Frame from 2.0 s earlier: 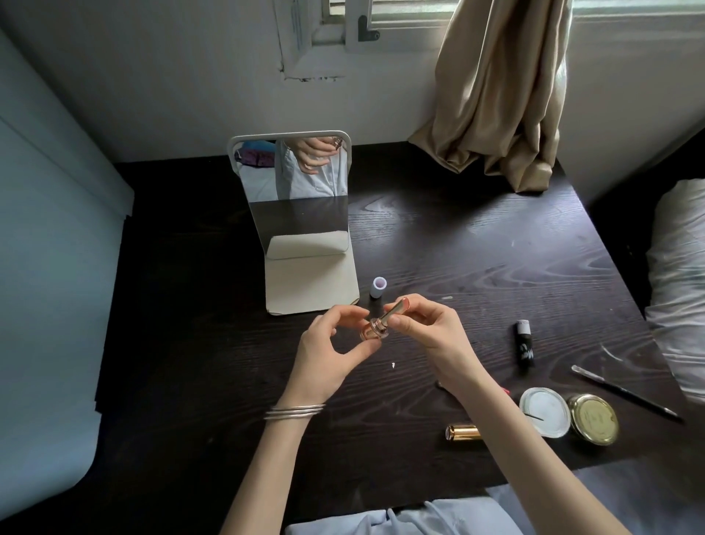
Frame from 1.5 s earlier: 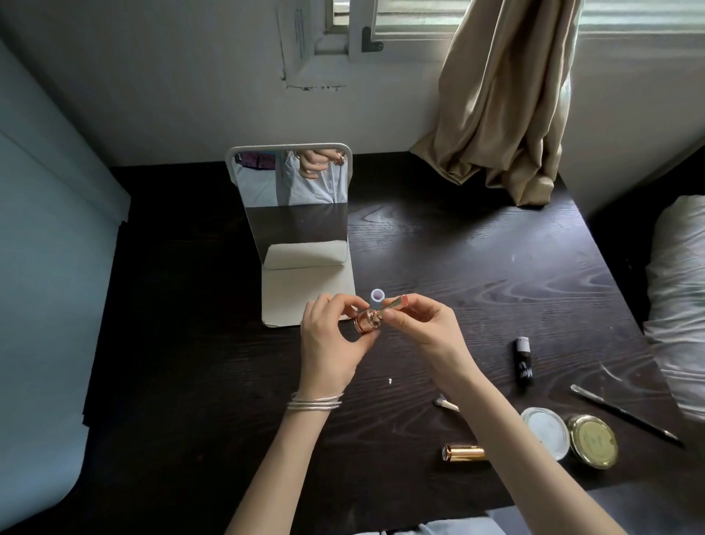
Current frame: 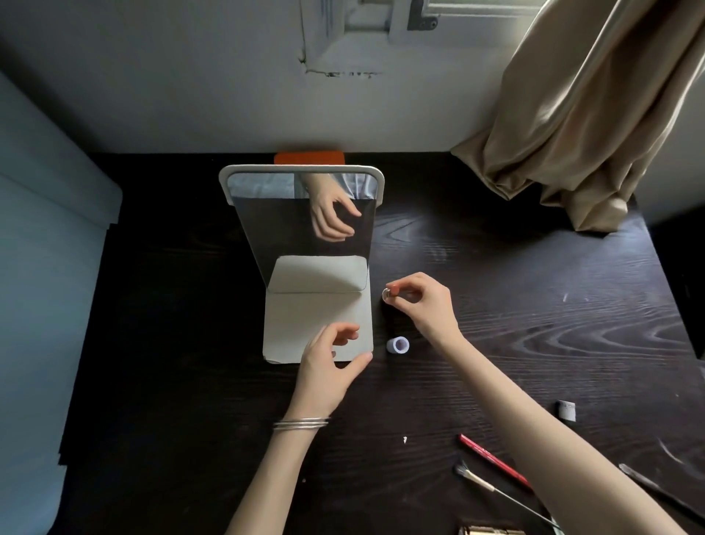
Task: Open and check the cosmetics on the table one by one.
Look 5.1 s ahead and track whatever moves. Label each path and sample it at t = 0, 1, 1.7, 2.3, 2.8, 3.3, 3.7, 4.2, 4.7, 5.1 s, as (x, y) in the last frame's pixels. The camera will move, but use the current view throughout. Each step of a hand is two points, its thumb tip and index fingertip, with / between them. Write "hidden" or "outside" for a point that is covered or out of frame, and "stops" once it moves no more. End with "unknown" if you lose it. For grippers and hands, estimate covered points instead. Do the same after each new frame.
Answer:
rose-gold lipstick with dark base: (389, 295) (395, 311) stops
red lipstick with white base: (566, 410) (566, 410) (566, 410) (566, 410) (540, 432) (457, 447) (408, 446) (385, 440) (354, 431) (359, 426)
black lipstick cap: (567, 438) (567, 438) (567, 438) (569, 436) (575, 457) (492, 462) (441, 460) (445, 451) (423, 414) (422, 414)
left hand: (371, 355)/(361, 329) (366, 369)/(358, 342) (491, 458)/(492, 429) (560, 483)/(556, 453) (556, 466)/(553, 414) (471, 471)/(475, 453) (420, 473)/(419, 454) (384, 455)/(379, 443) (347, 450)/(340, 436) (354, 442)/(347, 430)
right hand: (388, 298)/(388, 293) (393, 314)/(393, 305) (572, 464)/(590, 450) (567, 445)/(581, 431) (573, 466)/(594, 454) (500, 445)/(488, 446) (446, 454)/(442, 441) (435, 456)/(443, 438) (418, 420)/(418, 401) (418, 418)/(418, 392)

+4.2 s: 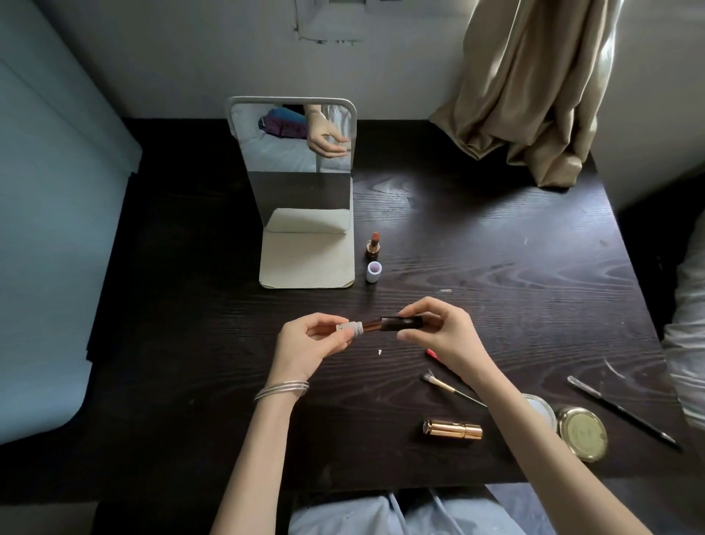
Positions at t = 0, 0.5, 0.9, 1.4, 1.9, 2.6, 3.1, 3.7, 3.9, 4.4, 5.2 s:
red lipstick with white base: (357, 328) (333, 331) (338, 329) (366, 324) (384, 322) (377, 331) (380, 329) (375, 331) (374, 329) (355, 329) (251, 283)
left hand: (354, 333)/(350, 324) (327, 342)/(321, 331) (333, 337)/(327, 328) (367, 326)/(358, 332) (371, 343)/(372, 325) (383, 331)/(379, 323) (384, 328)/(381, 319) (379, 326)/(377, 319) (376, 325)/(374, 319) (358, 324)/(355, 318) (263, 296)/(261, 287)
right hand: (397, 338)/(402, 318) (391, 334)/(392, 319) (392, 335)/(393, 314) (364, 342)/(361, 335) (374, 343)/(378, 335) (370, 358)/(383, 345) (374, 352)/(375, 337) (378, 347)/(371, 330) (367, 354)/(371, 333) (347, 358)/(354, 338) (249, 311)/(256, 285)

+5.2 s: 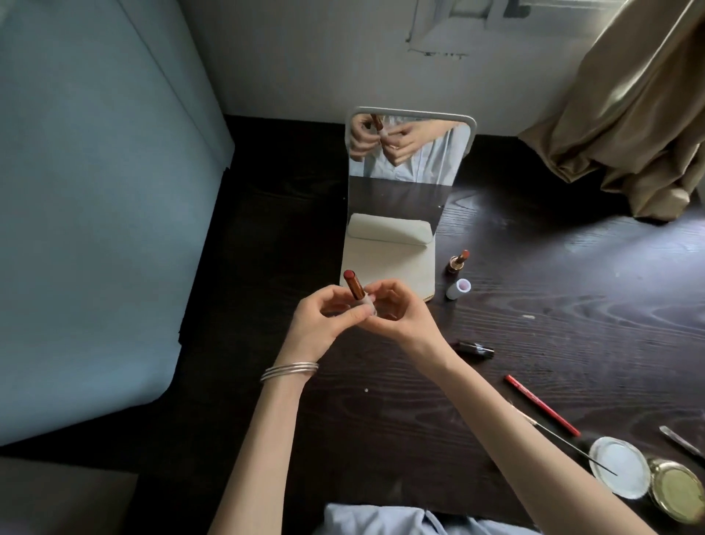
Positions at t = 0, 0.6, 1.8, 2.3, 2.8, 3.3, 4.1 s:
red lipstick with white base: (359, 292) (324, 236) (330, 237) stops
black lipstick cap: (475, 350) (475, 350) (475, 350) (481, 348) (432, 316) (332, 268) (329, 254)
left hand: (371, 307)/(368, 298) (333, 239)/(326, 236) (450, 337)/(451, 322) (475, 354)/(477, 340) (440, 329)/(435, 309) (336, 280)/(331, 263) (333, 263)/(326, 245)
right hand: (355, 320)/(364, 295) (353, 270)/(359, 240) (471, 347)/(474, 317) (502, 367)/(499, 340) (443, 335)/(437, 317) (342, 281)/(335, 266) (337, 265)/(333, 252)

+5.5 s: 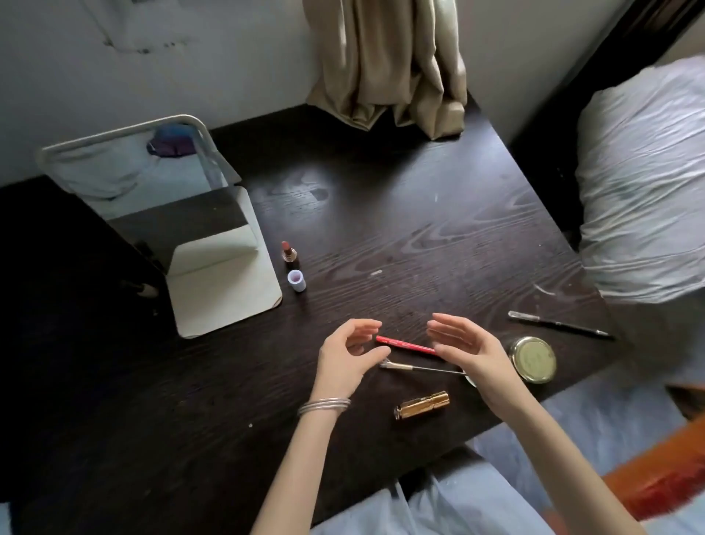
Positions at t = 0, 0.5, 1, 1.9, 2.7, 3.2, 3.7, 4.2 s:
gold lipstick: (439, 399) (439, 399) (438, 400) (434, 401) (378, 339) (306, 358) (279, 354) (293, 331)
gold lipstick cap: (412, 408) (412, 408) (410, 408) (407, 409) (347, 358) (270, 382) (230, 381) (186, 374)
left hand: (390, 350)/(383, 324) (470, 358)/(467, 334) (495, 360)/(497, 335) (422, 426)/(421, 397) (355, 372)/(356, 351) (284, 392)/(277, 374) (244, 395)/(231, 372) (199, 392)/(186, 370)
right hand: (432, 351)/(431, 318) (510, 372)/(511, 337) (536, 371)/(539, 338) (454, 421)/(442, 389) (378, 357)/(370, 339) (291, 384)/(286, 371) (261, 380)/(254, 361) (298, 354)/(288, 333)

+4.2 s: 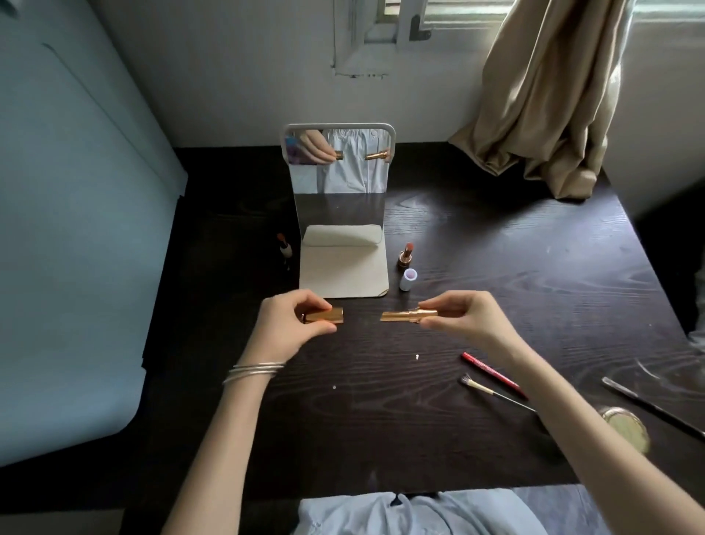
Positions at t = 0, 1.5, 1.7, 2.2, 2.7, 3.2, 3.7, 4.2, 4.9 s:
gold lipstick: (408, 315) (337, 309) (329, 309) (330, 306) (330, 307) (323, 307) (330, 317) (329, 315) (324, 308)
gold lipstick cap: (325, 315) (260, 296) (261, 295) (279, 291) (284, 292) (278, 287) stops
left hand: (335, 331)/(331, 310) (276, 301)/(264, 287) (277, 299)/(264, 284) (290, 301)/(282, 280) (293, 300)/(284, 282) (312, 318)/(302, 299) (336, 315)/(326, 302) (338, 316)/(320, 302) (328, 305)/(318, 297)
right hand: (421, 330)/(418, 310) (341, 322)/(341, 307) (333, 322)/(332, 308) (335, 320)/(332, 304) (333, 320)/(331, 304) (332, 319)/(326, 305) (327, 334)/(332, 311) (324, 337)/(334, 313) (323, 330)/(334, 314)

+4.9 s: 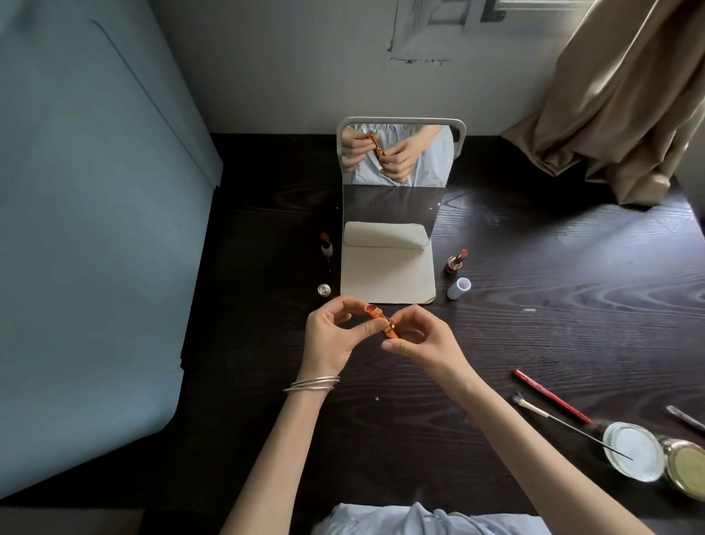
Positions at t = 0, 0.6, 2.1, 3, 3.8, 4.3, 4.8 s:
gold lipstick: (382, 322) (384, 321) (362, 318) (321, 319) stops
left hand: (389, 321)/(377, 310) (383, 320)/(382, 307) (363, 317)/(363, 305) (326, 331)/(324, 313) (325, 334)/(314, 310) (427, 365)/(419, 338) (597, 437)/(598, 407)
right hand: (379, 345)/(389, 327) (375, 350)/(392, 329) (365, 343)/(364, 327) (348, 327)/(327, 311) (350, 329)/(337, 307) (440, 366)/(439, 333) (640, 446)/(650, 414)

